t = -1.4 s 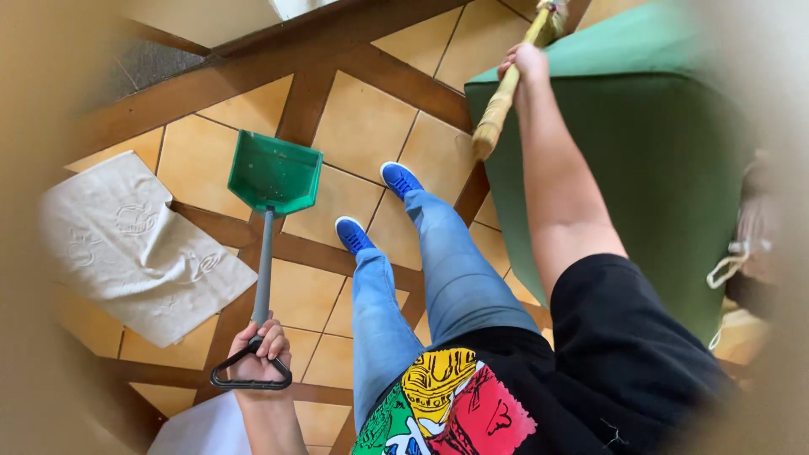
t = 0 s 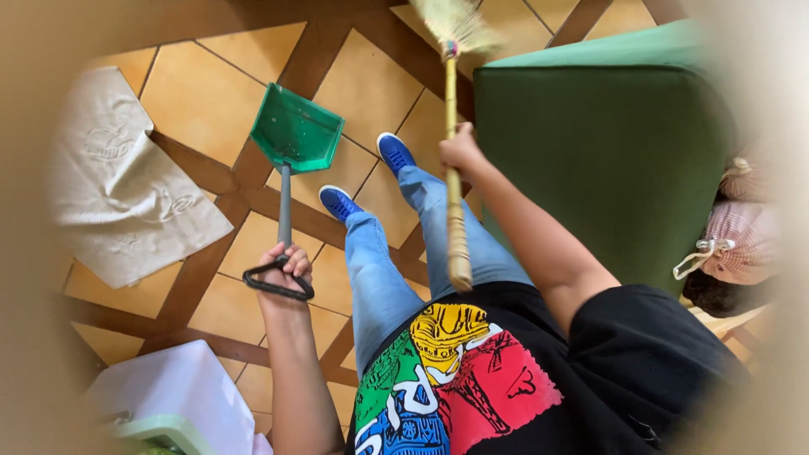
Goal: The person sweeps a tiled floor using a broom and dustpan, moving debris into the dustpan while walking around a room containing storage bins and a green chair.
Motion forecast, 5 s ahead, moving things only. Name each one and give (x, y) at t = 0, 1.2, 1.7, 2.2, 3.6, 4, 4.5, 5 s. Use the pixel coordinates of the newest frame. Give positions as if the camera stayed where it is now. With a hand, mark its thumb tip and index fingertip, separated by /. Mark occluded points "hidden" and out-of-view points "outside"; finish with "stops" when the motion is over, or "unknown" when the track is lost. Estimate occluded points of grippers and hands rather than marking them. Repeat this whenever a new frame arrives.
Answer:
green long-handled dustpan: (291, 158) (270, 195) (248, 218) (234, 241) (295, 283) (310, 320) (333, 338) (352, 351)
straw broom with bamboo handle: (451, 107) (372, 186) (331, 175) (277, 161) (318, 217) (292, 217) (322, 291) (333, 290)
left hand: (282, 247)/(283, 251) (265, 254)/(267, 260) (262, 265)/(265, 269) (268, 283)/(274, 285) (337, 306)/(343, 306) (354, 328)/(361, 326) (374, 349)/(379, 347) (387, 355)/(392, 351)
right hand: (450, 145)/(459, 133) (407, 225)/(404, 198) (374, 221)/(368, 193) (334, 201)/(319, 173) (377, 210)/(355, 193) (351, 219)/(331, 206) (358, 281)/(340, 263) (366, 279)/(349, 274)

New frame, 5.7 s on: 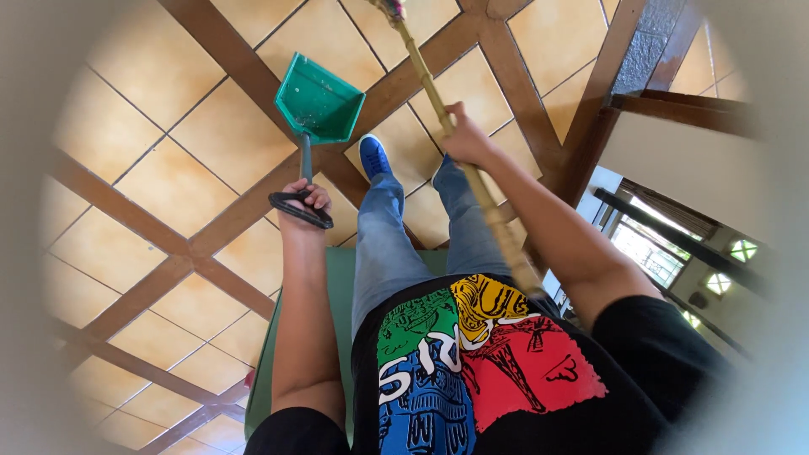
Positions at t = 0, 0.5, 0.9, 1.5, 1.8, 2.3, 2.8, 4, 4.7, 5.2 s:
green long-handled dustpan: (310, 129) (303, 136) (305, 106) (321, 84) (325, 75) (311, 89) (295, 130) (286, 171) (291, 175) (294, 182)
straw broom with bamboo handle: (430, 88) (410, 149) outside outside outside outside outside (380, 99) (371, 68) (355, 142)
left hand: (305, 182)/(306, 188) (296, 176)/(298, 183) (300, 168)/(303, 176) (318, 160)/(320, 168) (321, 170)/(322, 176) (324, 176)/(327, 183) (322, 198)/(324, 203) (308, 200)/(310, 205) (310, 199)/(314, 202) (307, 193)/(312, 195)
right hand: (434, 143)/(445, 116) (447, 192)/(444, 165) (463, 32)/(469, 2) (495, 23)/outside outside (483, 42)/(478, 7) (482, 43)/(481, 7) (409, 129)/(407, 101) (421, 105)/(406, 69) (399, 161)/(392, 138)

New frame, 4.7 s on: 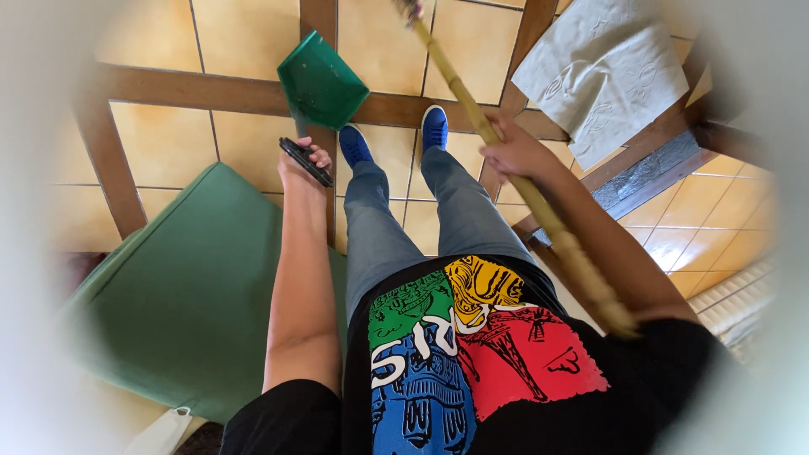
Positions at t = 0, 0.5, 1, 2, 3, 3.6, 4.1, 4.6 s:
green long-handled dustpan: (310, 107) (309, 116) (282, 136) (261, 157) (241, 180) (246, 177) (245, 185) (248, 161)
straw broom with bamboo handle: (465, 99) (394, 132) (433, 119) (386, 123) (346, 169) (345, 122) (345, 159) (370, 108)
left hand: (309, 141)/(309, 145) (313, 134)/(313, 139) (283, 181)/(282, 186) (256, 208)/(256, 215) (237, 216)/(236, 225) (244, 224)/(248, 233) (234, 235)/(237, 242) (246, 218)/(247, 224)
right hand: (479, 154)/(483, 121) (419, 176)/(420, 153) (456, 167)/(454, 136) (426, 170)/(425, 139) (393, 201)/(387, 173) (366, 156)/(361, 128) (400, 193)/(394, 166) (387, 160)/(388, 133)

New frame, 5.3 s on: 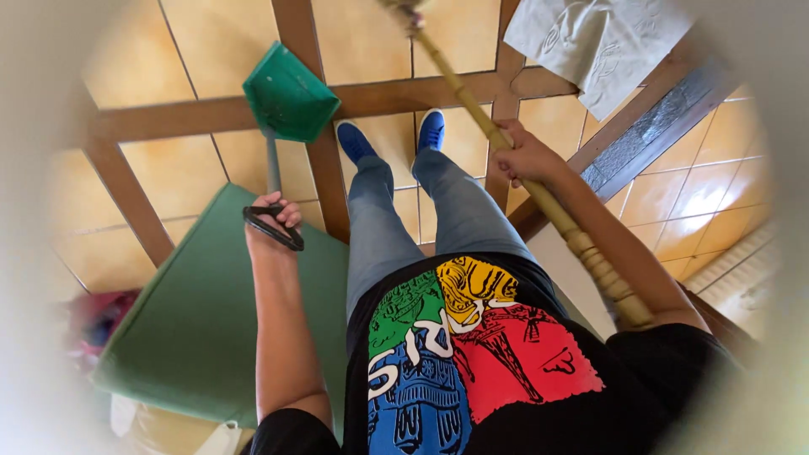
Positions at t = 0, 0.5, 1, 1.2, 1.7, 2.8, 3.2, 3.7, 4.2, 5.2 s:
green long-handled dustpan: (278, 124) (316, 92) (285, 82) (275, 50) outside outside outside outside outside outside
straw broom with bamboo handle: (465, 99) (437, 137) (484, 66) outside outside outside outside outside outside outside
left hand: (279, 195)/(275, 202) (306, 150)/(305, 154) (280, 138)/(281, 142) (276, 112)/(276, 119) (289, 55)/(288, 64) outside outside outside outside outside
right hand: (493, 157)/(493, 129) (446, 177)/(454, 156) (495, 135)/(503, 109) (491, 58)/(505, 26) (448, 47)/(449, 23) outside outside outside outside outside

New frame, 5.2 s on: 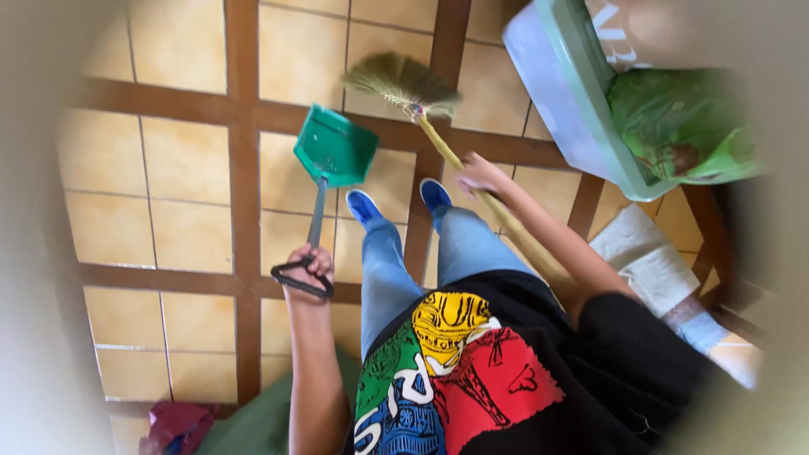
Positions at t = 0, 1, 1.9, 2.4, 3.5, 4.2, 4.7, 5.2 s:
green long-handled dustpan: (327, 173) (297, 168) (324, 157) (320, 162) (316, 168) (325, 159) (320, 119) (312, 74)
straw broom with bamboo handle: (451, 157) (442, 147) (435, 156) (396, 178) (416, 178) (401, 167) (455, 120) (414, 122)
left hand: (309, 244)/(308, 250) (278, 225)/(278, 231) (320, 184)/(320, 189) (314, 177)/(313, 183) (306, 192)/(303, 197) (306, 179)/(305, 184) (302, 154)/(299, 160) (293, 91)/(290, 97)
right hand: (465, 184)/(457, 173) (451, 188)/(458, 166) (447, 193)/(452, 171) (395, 195)/(403, 182) (425, 207)/(434, 190) (401, 188)/(408, 171) (461, 164)/(465, 143) (417, 149)/(422, 132)

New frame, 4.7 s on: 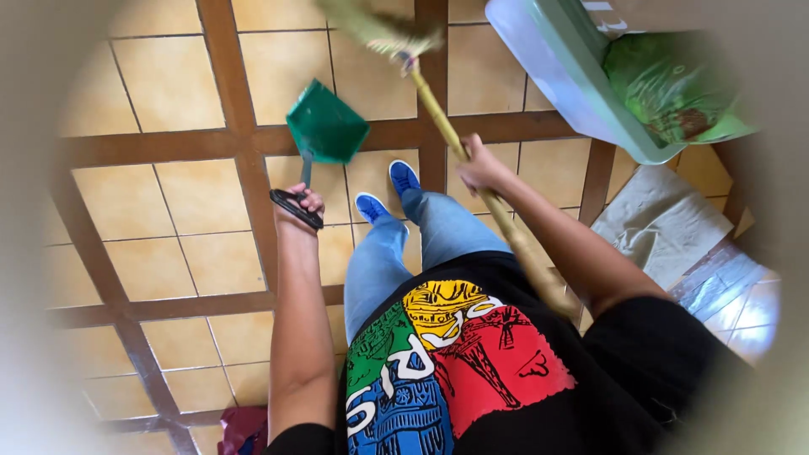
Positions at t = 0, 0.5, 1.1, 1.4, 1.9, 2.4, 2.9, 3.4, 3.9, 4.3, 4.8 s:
green long-handled dustpan: (315, 148) (298, 107) (252, 97) (242, 98) (213, 23) outside outside outside outside outside outside
straw broom with bamboo handle: (445, 126) (405, 133) (355, 84) (336, 115) outside outside outside outside outside outside outside
left hand: (304, 185)/(303, 190) (283, 128)/(282, 133) (241, 122)/(241, 128) (227, 114)/(227, 119) (203, 62)/(205, 71) (181, 2)/(183, 12) outside outside outside outside outside
right hand: (458, 170)/(459, 146) (413, 160)/(416, 139) (346, 130)/(363, 108) (350, 150)/(360, 131) (338, 26)/(357, 6) (342, 5)/outside outside outside outside outside outside

